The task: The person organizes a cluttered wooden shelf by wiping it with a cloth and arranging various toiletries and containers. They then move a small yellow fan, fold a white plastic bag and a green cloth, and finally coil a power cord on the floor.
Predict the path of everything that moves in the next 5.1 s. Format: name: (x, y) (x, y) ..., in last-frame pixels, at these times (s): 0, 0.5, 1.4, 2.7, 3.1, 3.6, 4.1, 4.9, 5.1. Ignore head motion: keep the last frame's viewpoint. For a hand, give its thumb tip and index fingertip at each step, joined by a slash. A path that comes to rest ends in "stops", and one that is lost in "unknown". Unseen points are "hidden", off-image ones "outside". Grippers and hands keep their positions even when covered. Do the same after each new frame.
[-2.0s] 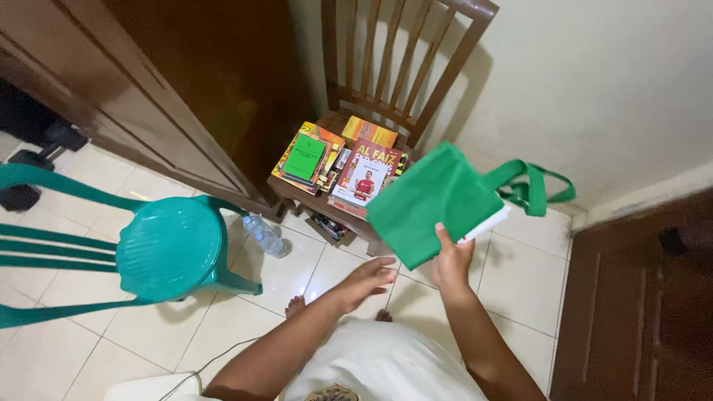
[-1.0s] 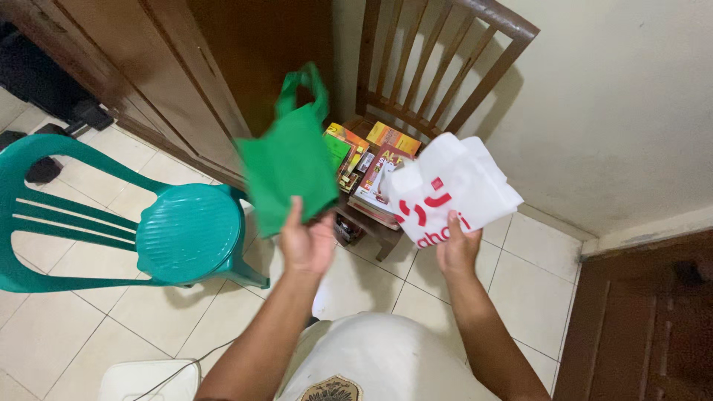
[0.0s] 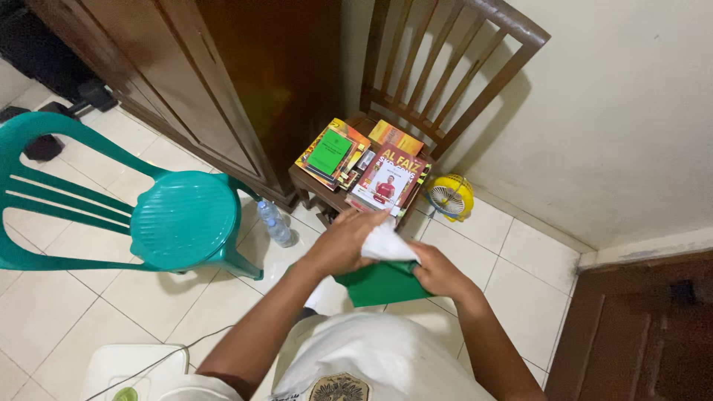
green fabric bag: (381, 283) (372, 261) (366, 151) (360, 128) (338, 95) (370, 94) (377, 47) (377, 57) (372, 61)
white bag with red print: (387, 243) (376, 217) (378, 144) (344, 139) (371, 181) (371, 141) (367, 86) (366, 103) (368, 101)
left hand: (377, 265)/(386, 214) (360, 231)/(354, 190) (364, 92)/(374, 94) (366, 134)/(359, 123) (357, 118)/(376, 125) (382, 117)/(370, 100) (367, 73)/(363, 52) (381, 90)/(375, 59) (370, 97)/(375, 73)
right hand: (414, 268)/(393, 246) (395, 241)/(390, 227) (391, 143)/(399, 132) (388, 120)/(376, 120) (401, 124)/(379, 130) (379, 126)/(382, 115) (375, 81)/(376, 82) (380, 106)/(367, 104) (381, 104)/(367, 100)

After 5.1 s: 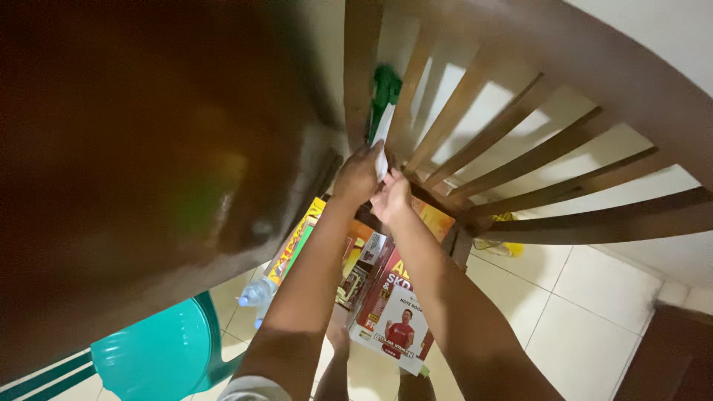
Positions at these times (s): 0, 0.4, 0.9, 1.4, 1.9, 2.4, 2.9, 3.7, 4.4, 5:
green fabric bag: (383, 95) (386, 104) (409, 132) (409, 132) hidden hidden hidden hidden hidden hidden
white bag with red print: (383, 139) (383, 148) (414, 145) (414, 145) hidden hidden hidden hidden hidden hidden
left hand: (373, 174)/(379, 142) (371, 172)/(365, 149) (339, 270)/(326, 253) outside outside outside outside outside outside outside
right hand: (393, 169)/(375, 163) (399, 178)/(394, 182) (390, 258)/(385, 239) outside/(229, 389) outside outside outside outside outside outside

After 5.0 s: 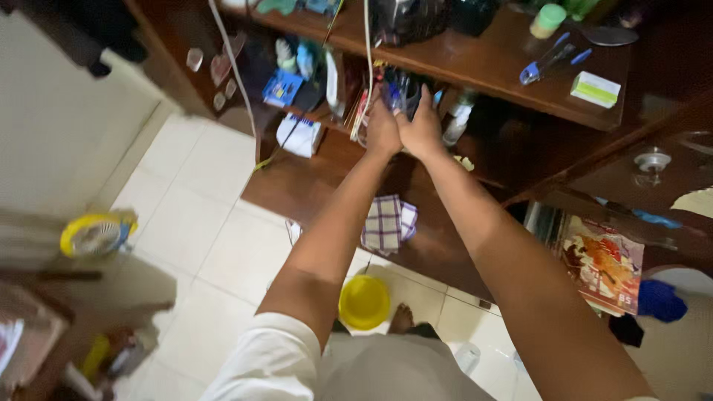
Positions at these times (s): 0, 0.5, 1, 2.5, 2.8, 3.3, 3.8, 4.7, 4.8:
clear cup of pens: (399, 98) (428, 126) (425, 210) (495, 221) stops
small white tube with orange end: (433, 144) (433, 144) (433, 144) (433, 144) (439, 135) (420, 166) (468, 233) (489, 244) (489, 242)
left hand: (397, 109)/(376, 84) (430, 156)/(414, 112) (422, 244)/(425, 187) (430, 201)/(436, 188) (419, 139)/(431, 129) (411, 184)/(417, 175) (456, 234)/(462, 224) (473, 243)/(479, 232) (475, 243)/(480, 230)
right hand: (399, 113)/(427, 86) (433, 163)/(457, 128) (425, 247)/(452, 201) (460, 267)/(468, 262) (437, 196)/(443, 180) (426, 179)/(431, 156) (487, 239)/(489, 234) (491, 264)/(511, 249) (490, 265)/(511, 249)

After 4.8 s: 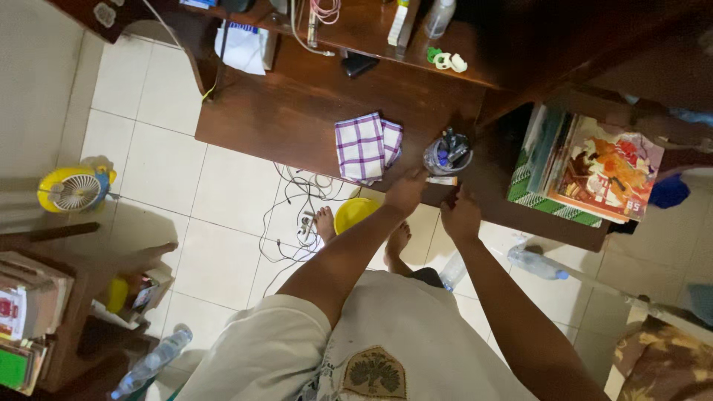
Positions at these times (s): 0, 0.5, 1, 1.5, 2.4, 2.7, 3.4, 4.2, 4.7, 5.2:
white power strip: (305, 226) (305, 226) (305, 226) (305, 226) (305, 226) (304, 239) (277, 273) (100, 336) (176, 272) (185, 231)
white charger with black cable: hidden hidden hidden (312, 225) (312, 225) (252, 262) (129, 367) outside outside outside
left hand: (424, 186)/(428, 171) (357, 163)/(356, 155) (262, 209)/(262, 198) (262, 319)/(257, 311) (272, 256)/(268, 254) (266, 262)/(259, 261) (152, 387)/outside outside outside outside
right hand: (442, 205)/(462, 185) (408, 195)/(415, 197) (345, 215)/(348, 219) (318, 281)/(316, 276) (270, 243)/(273, 237) (265, 253)/(265, 254) (235, 280)/(234, 275) (206, 262)/(217, 253) (153, 315)/(130, 283) (127, 351)/(103, 325)

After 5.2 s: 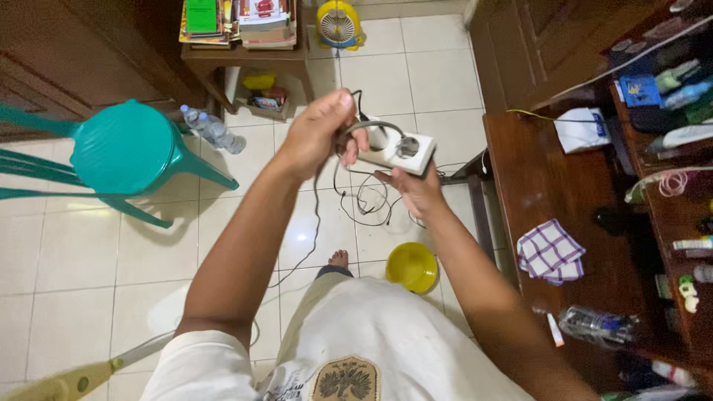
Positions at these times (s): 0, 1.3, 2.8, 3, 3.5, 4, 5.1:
white power strip: (392, 146) (403, 173) (454, 195) (438, 195) (396, 211) (394, 213) (344, 182)
white charger with black cable: (373, 136) (380, 156) (398, 116) (365, 102) (327, 102) (299, 109) (200, 40)
left hand: (344, 94)/(349, 121) (378, 172)/(383, 146) (411, 134)/(410, 120) (380, 104)/(378, 98) (343, 111)/(331, 97) (312, 113)/(302, 105) (233, 66)/(211, 34)
right hand: (393, 172)/(406, 142) (392, 169)/(426, 143) (452, 194)/(456, 189) (436, 192)/(446, 190) (394, 204)/(399, 207) (388, 213)/(398, 211) (374, 141)/(389, 139)

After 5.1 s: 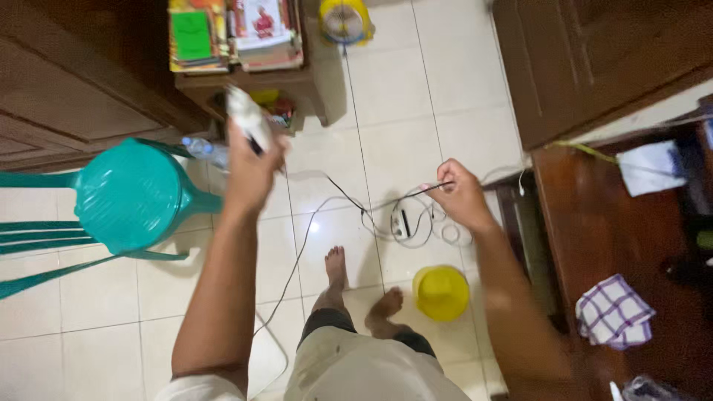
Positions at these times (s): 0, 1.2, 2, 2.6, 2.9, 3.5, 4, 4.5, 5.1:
white charger with black cable: (248, 118) (273, 105) outside (340, 106) (355, 118) (402, 159) (351, 81) (293, 69) (329, 140)
left hand: (283, 140)/(259, 110) (280, 128)/(284, 85) outside (325, 110)/(357, 100) (345, 138)/(372, 115) (391, 172)/(411, 152) (349, 105)/(354, 71) (296, 90)/(293, 60) (318, 158)/(335, 131)
right hand: (427, 189)/(443, 188) (496, 107)/(487, 90) (441, 194)/(417, 210) (402, 44)/(428, 52) (433, 37)/(453, 38) (457, 82)/(457, 87) (384, 102)/(372, 119) (313, 136)/(323, 133) (351, 85)/(350, 101)

